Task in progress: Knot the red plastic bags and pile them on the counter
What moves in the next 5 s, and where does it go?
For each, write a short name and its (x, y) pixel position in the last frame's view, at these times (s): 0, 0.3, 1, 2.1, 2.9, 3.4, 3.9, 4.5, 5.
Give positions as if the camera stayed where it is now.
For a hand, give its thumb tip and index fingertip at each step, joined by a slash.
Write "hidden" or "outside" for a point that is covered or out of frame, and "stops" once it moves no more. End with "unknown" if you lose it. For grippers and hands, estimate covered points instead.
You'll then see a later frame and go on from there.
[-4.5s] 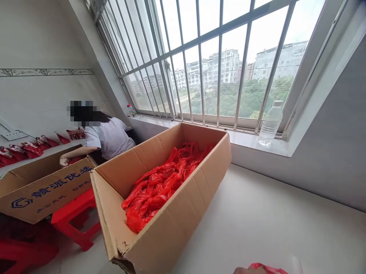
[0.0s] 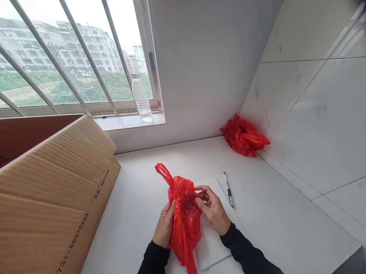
knotted red plastic bag: (184, 217) (186, 218) (189, 222) (180, 202) (183, 202) (184, 203) (188, 209) (188, 204) (189, 196)
left hand: (179, 201)/(183, 198) (185, 204)/(185, 192) (185, 204)/(187, 196) (176, 197)/(175, 186) (180, 200)/(180, 189) (181, 201)/(179, 189) (186, 203)/(185, 194) stops

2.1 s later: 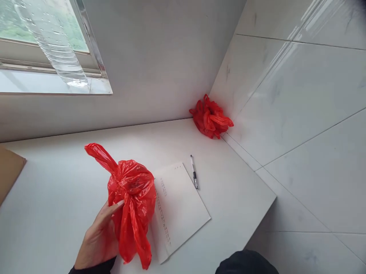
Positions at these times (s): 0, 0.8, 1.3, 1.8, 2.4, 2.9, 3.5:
knotted red plastic bag: (132, 204) (134, 205) (135, 206) (141, 212) (140, 206) (142, 195) (141, 196)
left hand: (123, 200)/(124, 183) (128, 204)/(130, 188) (130, 205)/(129, 188) (137, 206)/(138, 193) (137, 211)/(138, 190) (139, 208)/(142, 191) (141, 217)/(139, 197)

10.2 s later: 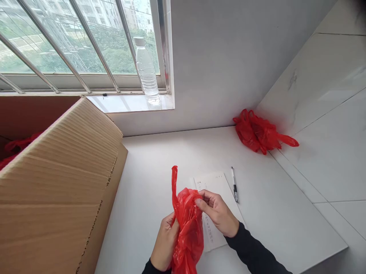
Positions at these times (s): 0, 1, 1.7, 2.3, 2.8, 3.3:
knotted red plastic bag: (188, 228) (188, 218) (191, 222) (194, 214) (185, 222) (181, 213)
left hand: (189, 216)/(191, 211) (189, 215)/(186, 200) (191, 220)/(188, 202) (191, 222)/(194, 208) (182, 209)/(185, 200) (177, 209)/(175, 197)
right hand: (198, 198)/(190, 199) (197, 203)/(190, 200) (200, 203)/(193, 193) (202, 202)/(199, 193) (197, 211)/(190, 209) (205, 204)/(190, 201)

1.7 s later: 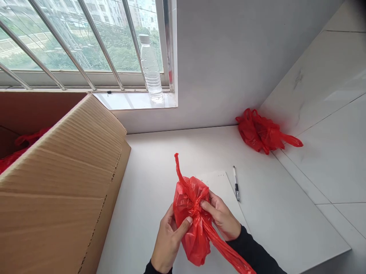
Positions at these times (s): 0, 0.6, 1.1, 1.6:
knotted red plastic bag: (193, 218) (195, 210) (187, 217) (183, 208)
left hand: (193, 215)/(190, 198) (193, 217)/(195, 205) (184, 205)/(187, 196) (179, 205)/(177, 193)
right hand: (202, 199)/(195, 190) (204, 199)/(200, 190) (199, 207)/(192, 205) (206, 200)/(192, 197)

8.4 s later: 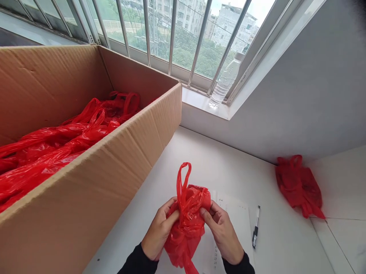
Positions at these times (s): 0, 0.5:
right hand: (202, 210)/(195, 201) (206, 208)/(200, 196)

